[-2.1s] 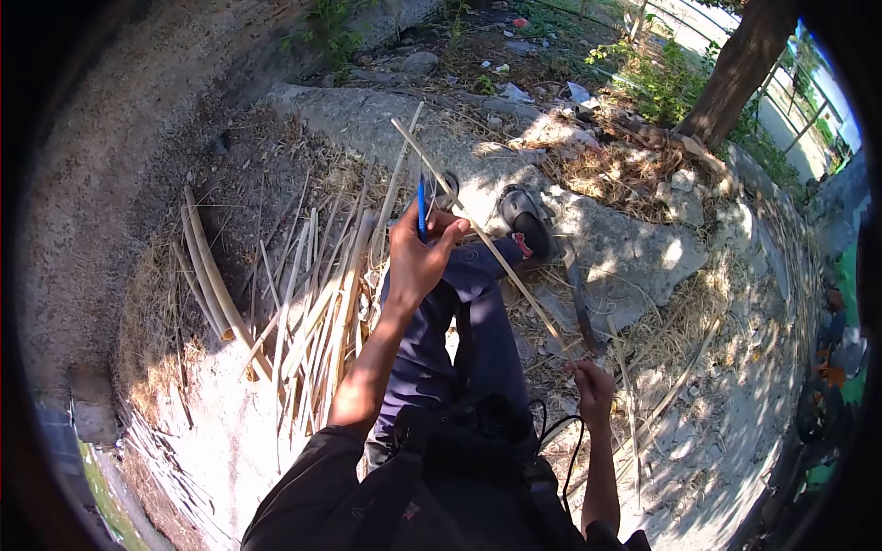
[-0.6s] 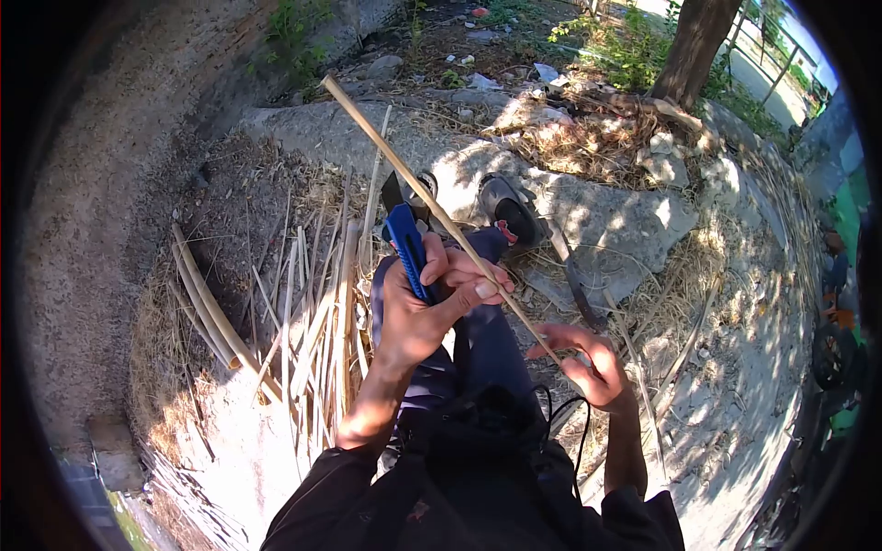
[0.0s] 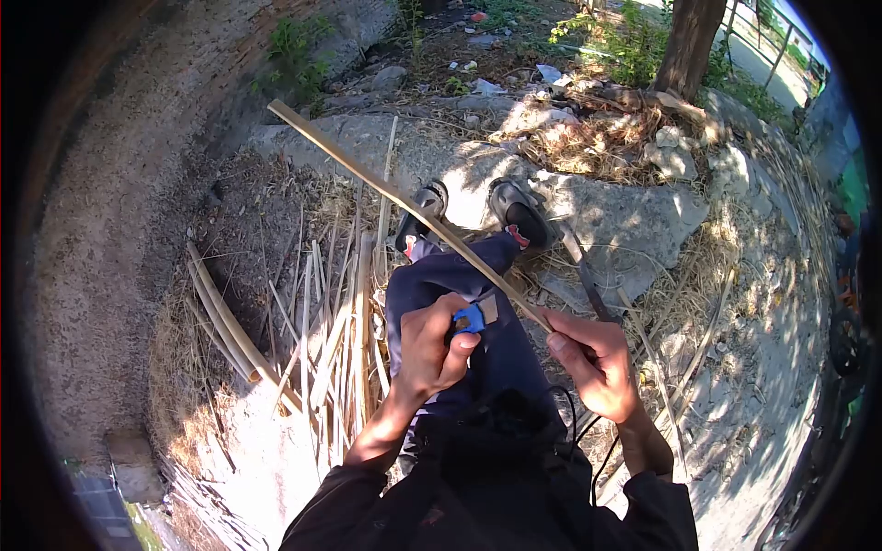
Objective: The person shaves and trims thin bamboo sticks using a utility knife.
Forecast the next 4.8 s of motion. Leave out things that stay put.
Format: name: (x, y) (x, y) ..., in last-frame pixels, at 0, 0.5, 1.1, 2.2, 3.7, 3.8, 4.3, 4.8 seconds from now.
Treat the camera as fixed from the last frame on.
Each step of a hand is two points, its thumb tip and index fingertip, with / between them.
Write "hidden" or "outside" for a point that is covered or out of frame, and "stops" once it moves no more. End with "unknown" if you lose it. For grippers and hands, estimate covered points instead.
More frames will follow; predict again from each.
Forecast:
thin bamboo strip: (434, 225) (422, 225) (427, 267) (470, 268) (443, 276) (444, 275) (470, 303) (465, 299)
blue utility knife: (467, 320) (459, 325) (463, 343) (360, 286) (442, 320) (442, 320) (273, 238) (275, 294)
left hand: (482, 335)/(467, 315) (472, 329)/(452, 315) (486, 352)/(460, 330) (362, 293)/(367, 309) (456, 327)/(418, 330) (456, 326)/(417, 328) (277, 249)/(285, 272) (262, 291)/(290, 300)
right hand: (553, 338)/(539, 311) (549, 327)/(536, 296) (555, 382)/(531, 354) (557, 369)/(540, 350) (544, 377)/(526, 352) (543, 377)/(525, 350) (560, 396)/(538, 380) (568, 379)/(553, 359)

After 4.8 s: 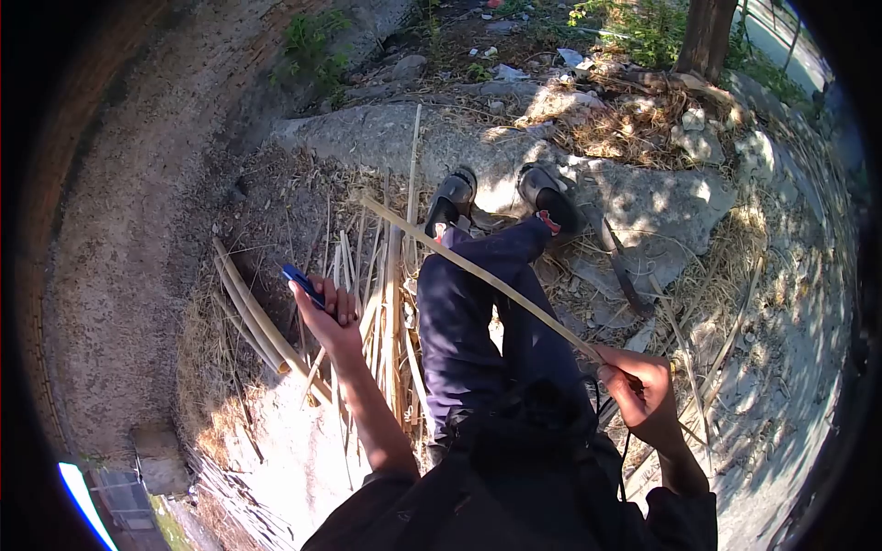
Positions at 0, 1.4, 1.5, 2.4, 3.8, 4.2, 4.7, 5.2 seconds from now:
thin bamboo strip: (502, 287) (503, 279) (500, 279) (511, 297) (513, 288) (514, 287) (518, 311) (509, 299)
blue utility knife: (303, 285) (487, 316) (483, 316) (455, 299) (503, 318) (497, 319) (376, 240) (380, 285)
left hand: (290, 283)/(319, 292) (499, 323)/(475, 310) (495, 323)/(468, 308) (470, 310)/(440, 302) (510, 328)/(486, 328) (514, 326)/(487, 320) (381, 247)/(379, 268) (369, 293)/(394, 306)
right hand: (606, 369)/(592, 348) (605, 363)/(586, 340) (607, 363)/(588, 338) (616, 369)/(601, 344) (604, 359)/(592, 325) (604, 367)/(594, 335) (602, 377)/(593, 350) (602, 364)/(591, 333)

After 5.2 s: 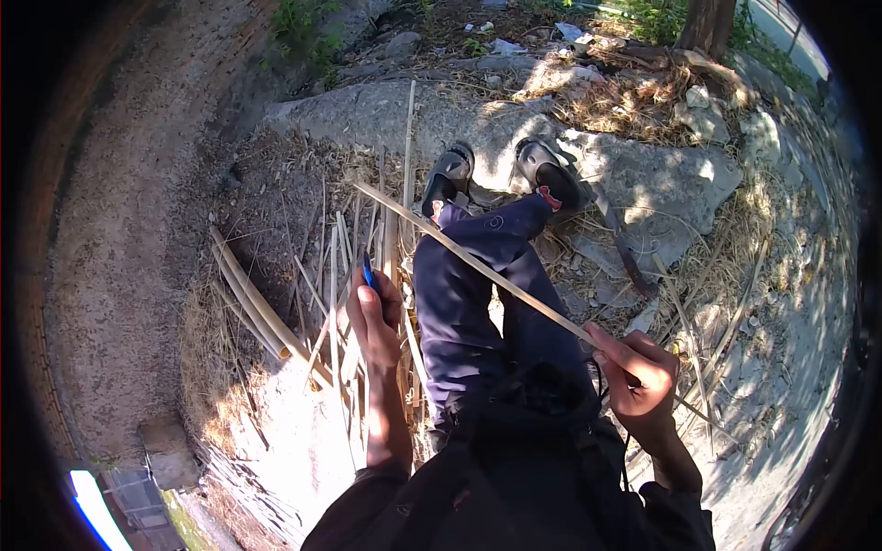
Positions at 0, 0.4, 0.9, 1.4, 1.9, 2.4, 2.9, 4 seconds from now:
thin bamboo strip: (507, 285) (497, 288) (503, 249) (569, 205) (573, 207) (582, 207) (539, 166) (638, 73)
blue utility knife: (368, 273) (401, 274) (405, 243) (517, 233) (539, 239) (589, 223) (666, 193) (703, 106)
left hand: (356, 282)/(385, 293) (466, 283)/(439, 290) (493, 248)/(445, 257) (574, 236)/(538, 247) (578, 236)/(563, 230) (577, 237)/(566, 232) (518, 155)/(479, 146) (603, 253)/(608, 219)
right hand: (607, 355)/(595, 323) (603, 356)/(591, 328) (598, 323)/(601, 284) (565, 303)/(586, 243) (547, 277)/(579, 242) (579, 250)/(601, 223) (640, 208)/(637, 186) (623, 100)/(628, 96)

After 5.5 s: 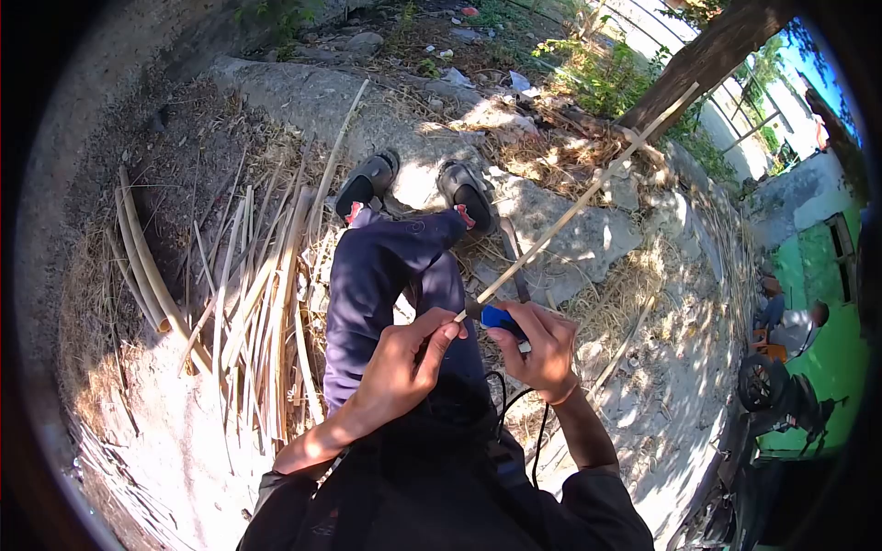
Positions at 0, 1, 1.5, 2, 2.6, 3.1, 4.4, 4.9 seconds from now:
thin bamboo strip: (531, 253) (463, 258) (520, 271) (514, 271) (465, 265) (516, 263) (522, 278) (524, 286)
blue utility knife: (498, 318) (615, 250) (501, 321) (498, 319) (600, 271) (582, 263) (507, 318) (508, 323)
left hand: (455, 327)/(459, 330) (393, 338)/(396, 345) (463, 321)/(465, 335) (453, 329)/(453, 326) (403, 335)/(404, 341) (438, 317)/(442, 346) (463, 327)/(461, 313) (462, 330)/(459, 335)
right hand: (493, 325)/(503, 306) (631, 236)/(613, 231) (487, 330)/(501, 316) (486, 325)/(499, 314) (607, 251)/(594, 261) (549, 268)/(557, 250) (497, 327)/(507, 307) (496, 332)/(505, 311)

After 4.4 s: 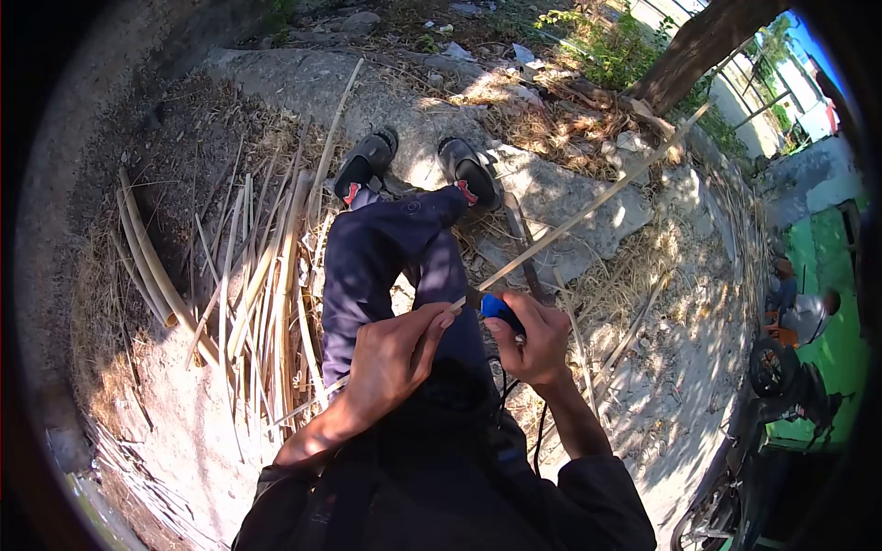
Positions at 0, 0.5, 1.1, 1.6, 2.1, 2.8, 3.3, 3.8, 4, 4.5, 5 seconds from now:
thin bamboo strip: (513, 264) (516, 273) (510, 271) (466, 284) (366, 258) (470, 264) (492, 266) (492, 269) (484, 261) (501, 265) (506, 286)
blue utility knife: (498, 309) (498, 314) (509, 302) (591, 214) (599, 212) (609, 210) (621, 225) (610, 234) (582, 242) (513, 291) (572, 263)
left hand: (446, 319)/(446, 303) (446, 323)/(444, 328) (444, 323)/(439, 328) (401, 344)/(397, 347) (313, 342)/(315, 350) (375, 334)/(378, 333) (393, 349)/(379, 318) (447, 299)/(452, 291) (441, 298)/(449, 303) (451, 311)/(459, 326) (473, 330)/(474, 322)
right hand: (486, 318)/(497, 296) (484, 324)/(495, 301) (498, 306)/(507, 288) (582, 211)/(588, 207) (595, 251)/(601, 269) (581, 198)/(582, 182) (590, 216)/(590, 201) (568, 227)/(569, 209) (565, 248)/(560, 219) (499, 300)/(507, 270) (520, 271)/(520, 253)

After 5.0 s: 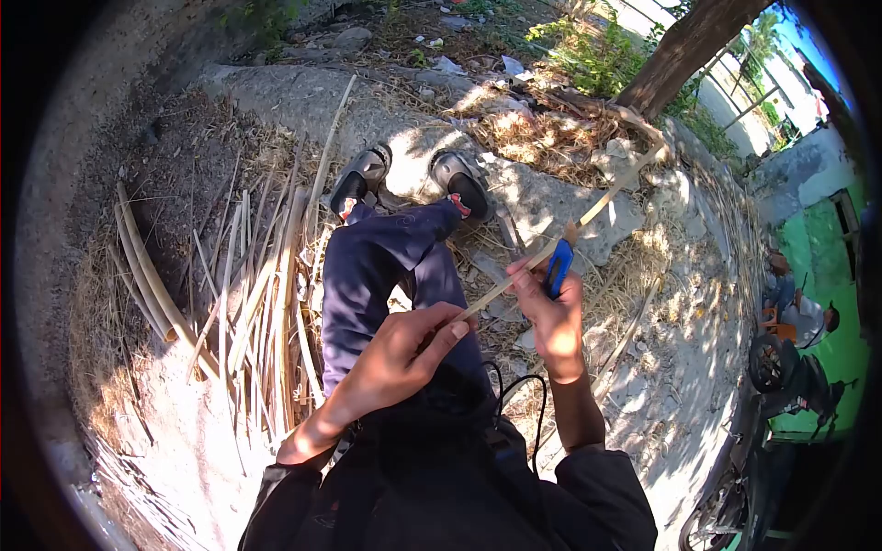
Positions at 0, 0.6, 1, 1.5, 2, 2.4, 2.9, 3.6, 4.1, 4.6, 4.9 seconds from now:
thin bamboo strip: (496, 291) (487, 298) (485, 285) (494, 291) (480, 290) (464, 294) (435, 288) (434, 296) (480, 299) (488, 296) (499, 295)
blue utility knife: (558, 267) (606, 254) (544, 294) (507, 309) (512, 297) (502, 292) (498, 252) (573, 231) (605, 251) (591, 276) (511, 314)
left hand: (467, 332)/(467, 325) (426, 335)/(415, 324) (427, 324)/(422, 325) (428, 342)/(427, 339) (408, 350)/(403, 346) (395, 354)/(394, 347) (378, 357)/(374, 351) (368, 359)/(358, 360) (420, 361)/(403, 311) (446, 331)/(451, 323) (457, 329)/(464, 321)
right hand: (509, 276)/(509, 260) (569, 251)/(561, 243) (540, 300)/(543, 276) (492, 319)/(504, 296) (494, 304)/(505, 280) (488, 297)/(500, 274) (493, 251)/(501, 237) (566, 220)/(548, 214) (574, 243)/(567, 235) (606, 271)/(581, 249) (503, 321)/(514, 299)

